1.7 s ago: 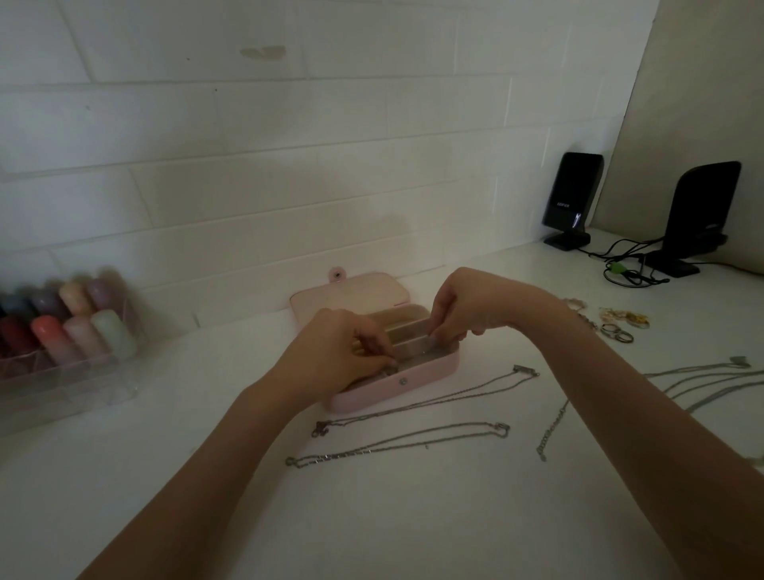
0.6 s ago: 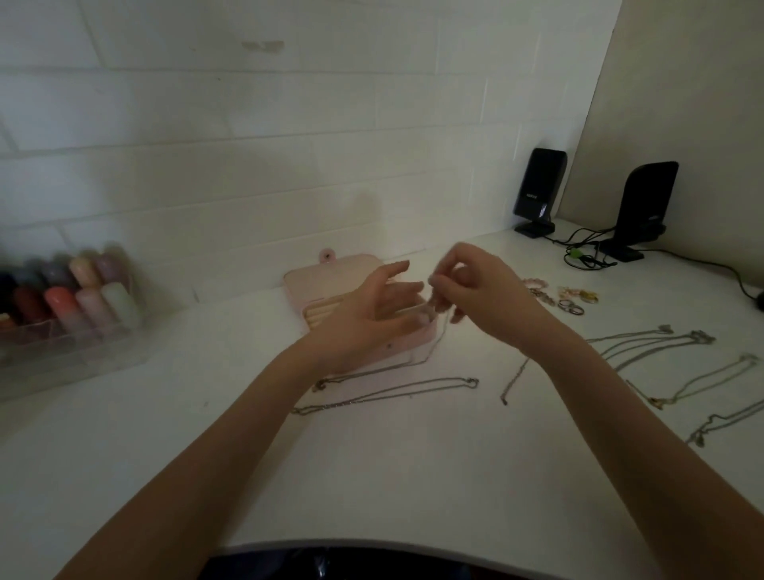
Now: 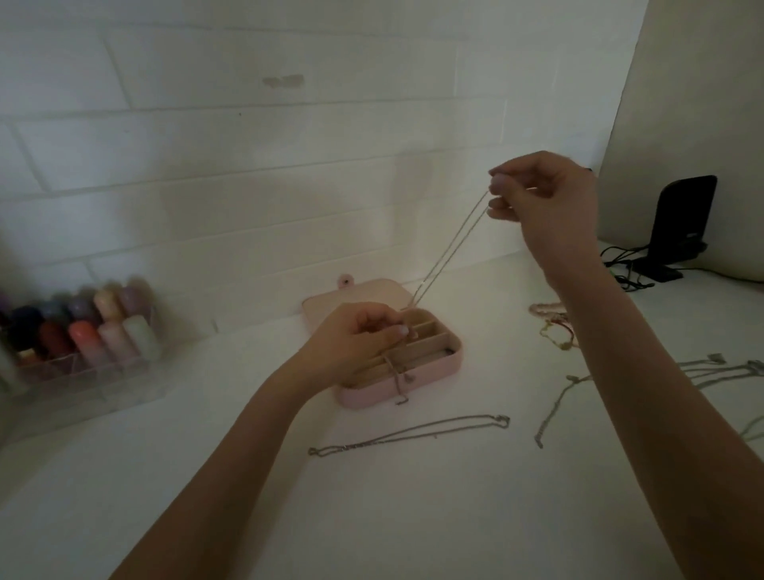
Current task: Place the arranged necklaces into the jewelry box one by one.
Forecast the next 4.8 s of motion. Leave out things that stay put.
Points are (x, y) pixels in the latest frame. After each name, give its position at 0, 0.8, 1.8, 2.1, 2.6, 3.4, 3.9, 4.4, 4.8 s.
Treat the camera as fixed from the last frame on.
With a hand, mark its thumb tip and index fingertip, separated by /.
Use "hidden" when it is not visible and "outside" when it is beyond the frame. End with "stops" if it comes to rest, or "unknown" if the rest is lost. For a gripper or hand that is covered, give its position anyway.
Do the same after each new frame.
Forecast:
silver chain necklace: (430, 281) (444, 290) (419, 309) (417, 306) (411, 304) (425, 358) hidden hidden hidden
silver necklace with small charms: (411, 433) (411, 433) (411, 433) (411, 433) (411, 433) (411, 433) (418, 433) (417, 411) (454, 326)
left hand: (409, 327)/(413, 332) (399, 317)/(400, 316) (388, 374)/(392, 366) (402, 365)/(407, 365) (417, 339)/(407, 309) (405, 356)/(421, 351) (425, 374)/(435, 359) (431, 383)/(447, 372) (431, 356)/(448, 351)
right hand: (498, 182)/(494, 176) (460, 196)/(454, 190) (419, 231)/(413, 226) (419, 229)/(414, 227) (405, 240)/(401, 236) (444, 347)/(445, 337) (488, 420)/(500, 413) (455, 343)/(458, 336) (504, 268)/(511, 258)

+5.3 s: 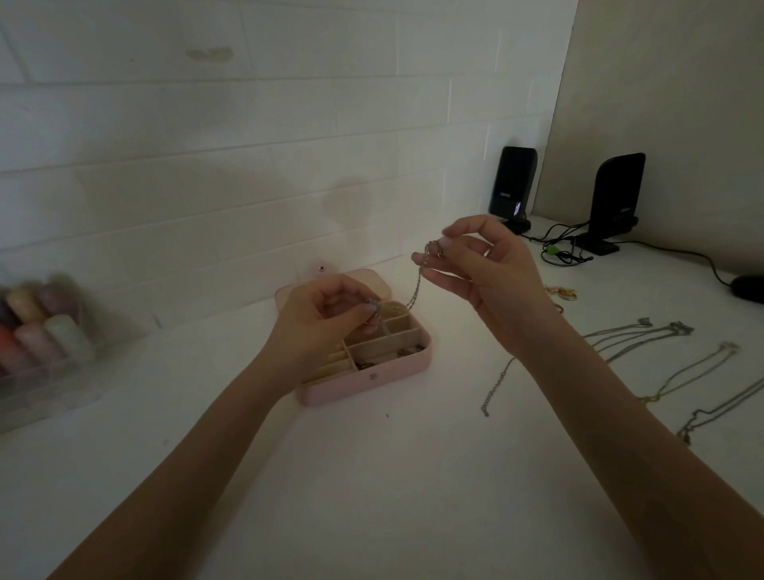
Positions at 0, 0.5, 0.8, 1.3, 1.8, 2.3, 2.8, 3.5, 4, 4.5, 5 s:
silver necklace with small charms: (409, 301) (388, 310) (386, 314) (396, 346) hidden hidden hidden hidden hidden hidden hidden
thin silver necklace: (585, 335) (585, 335) (585, 335) (585, 335) (585, 335) (585, 335) (676, 309) (514, 258) (430, 260) (417, 283) (364, 287)
left hand: (371, 309)/(376, 303) (397, 341)/(387, 282) (375, 336)/(375, 320) (390, 357)/(400, 339) (471, 334)/(473, 319) (587, 332)/(595, 321) (591, 315)/(579, 281) (416, 292)/(428, 298) (371, 276)/(385, 279) (375, 335)/(386, 335) (386, 330)/(379, 300)
right hand: (440, 242)/(444, 236) (397, 292)/(398, 286) (417, 295)/(416, 288) (417, 329)/(409, 329) (570, 283)/(556, 278) (662, 307)/(661, 312) (592, 282)/(593, 282) (503, 181)/(501, 183) (404, 186)/(405, 189) (370, 218)/(370, 221) (351, 238)/(354, 239)

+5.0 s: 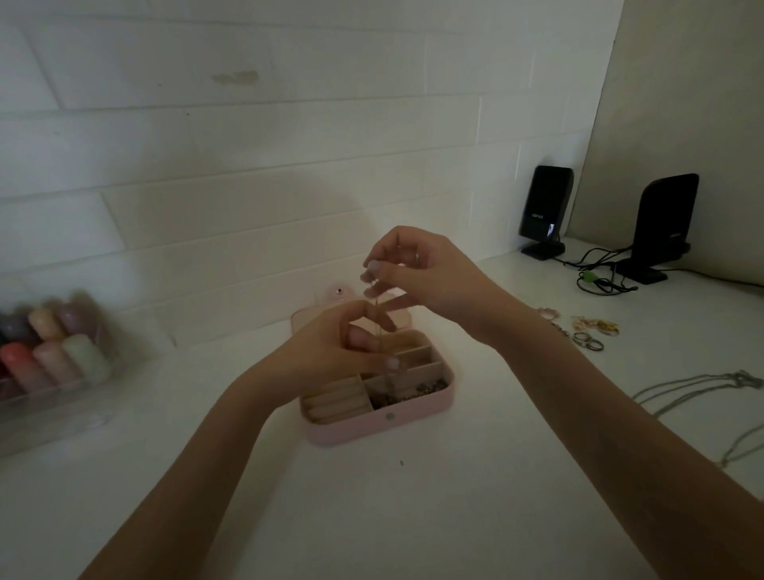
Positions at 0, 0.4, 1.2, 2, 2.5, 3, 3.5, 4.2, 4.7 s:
thin silver necklace: (378, 329) (423, 344) hidden hidden hidden hidden hidden hidden hidden
double-strand silver necklace: (686, 390) (686, 390) (686, 390) (686, 390) (670, 413) (576, 348) (586, 439) (556, 456) (524, 442)
left hand: (404, 368)/(397, 333) (397, 374)/(391, 370) (401, 371)/(416, 344) (489, 380)/(495, 343) (516, 368)/(531, 340) (529, 371)/(548, 383) (531, 451)/(538, 455) (477, 490)/(490, 471) (529, 445)/(530, 395)
right hand: (369, 267)/(372, 267) (441, 322)/(445, 317) (447, 371)/(433, 360) (736, 347)/(718, 327) (698, 351)/(693, 348) (574, 260)/(575, 253) (584, 291)/(581, 285) (524, 318)/(521, 313) (527, 318)/(522, 310)

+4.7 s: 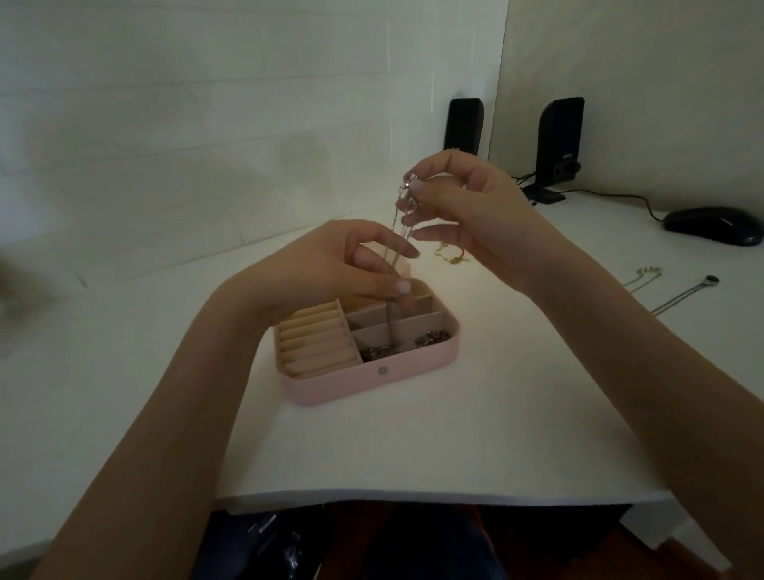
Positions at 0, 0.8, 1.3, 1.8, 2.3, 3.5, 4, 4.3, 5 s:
double-strand silver necklace: (393, 269) (410, 345) (423, 344) hidden hidden hidden hidden hidden hidden
gold toggle necklace: (639, 280) (639, 280) (639, 280) (639, 280) (596, 291) (513, 233) (453, 234) (448, 245) (409, 277)
left hand: (412, 293)/(419, 263) (381, 338)/(387, 330) (415, 306)/(422, 302) (579, 287)/(590, 266) (574, 264)/(560, 229) (485, 269)/(500, 281) (393, 281)/(399, 284) (396, 288)/(391, 297) (412, 303)/(406, 248)
right hand: (410, 191)/(406, 184) (433, 313)/(435, 308) (513, 252)/(501, 231) (662, 266)/(654, 263) (581, 228)/(585, 231) (531, 188)/(527, 168) (501, 197)/(505, 181) (499, 191)/(503, 175) (407, 264)/(410, 251)

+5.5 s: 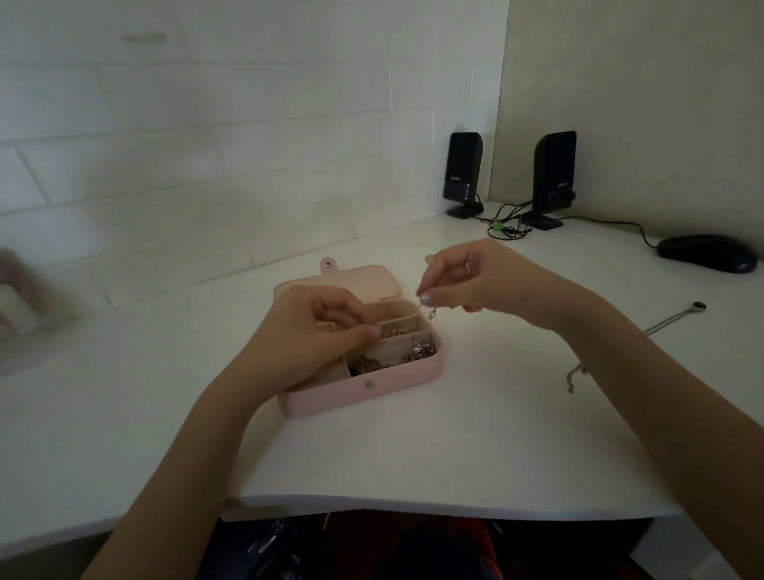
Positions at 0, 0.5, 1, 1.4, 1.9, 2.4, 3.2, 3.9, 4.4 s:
gold toggle necklace: (400, 329) (393, 355) (380, 363) (370, 370) stops
necklace with black pendant: (659, 325) (659, 325) (659, 325) (653, 331) (640, 339) (534, 305) (401, 264) (396, 291) (393, 317)
left hand: (378, 333)/(376, 329) (363, 353)/(379, 345) (477, 322)/(501, 314) (622, 349)/(630, 339) (593, 336)/(605, 326) (515, 320)/(544, 339) (350, 256)/(364, 260) (383, 320)/(389, 310) (362, 327)/(358, 328)
right hand: (417, 302)/(418, 297) (412, 339)/(420, 336) (521, 254)/(501, 277) (693, 290)/(695, 294) (666, 299)/(670, 299) (581, 227)/(563, 231) (467, 197)/(456, 195) (419, 223)/(408, 210) (406, 280)/(427, 286)

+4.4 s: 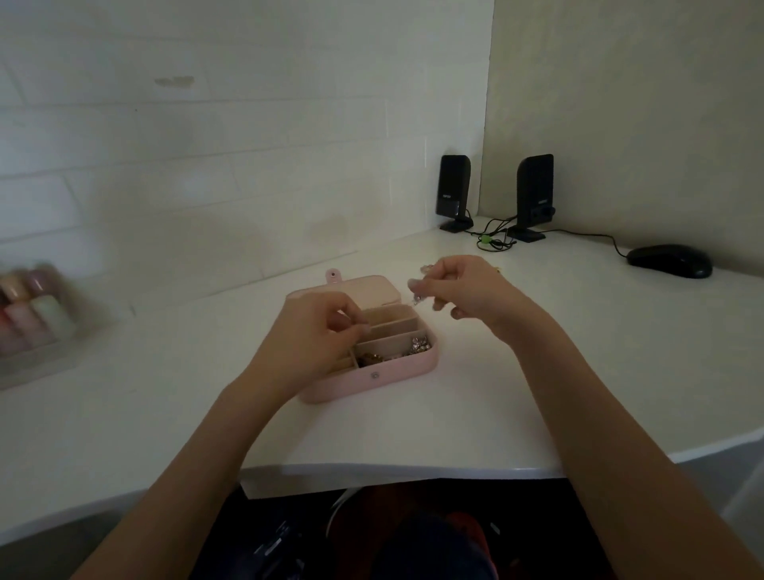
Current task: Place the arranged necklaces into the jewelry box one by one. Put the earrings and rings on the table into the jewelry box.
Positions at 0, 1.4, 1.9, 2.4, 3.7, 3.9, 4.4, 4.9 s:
necklace with black pendant: (394, 317) (425, 360) stops
silver ring: hidden (471, 279) (367, 335) stops
silver ring: hidden hidden (455, 278) (455, 278) (455, 278) (455, 278) (385, 304) (381, 340)
left hand: (368, 326)/(365, 327) (346, 283)/(344, 277) (344, 295)/(314, 271) (344, 294)/(322, 279) stops
right hand: (404, 286)/(423, 291) (468, 271)/(473, 274) (369, 329)/(360, 327) (457, 277)/(458, 267) (441, 247)/(427, 237) (473, 283)/(464, 274) (386, 305)/(375, 297) (442, 266)/(440, 262)

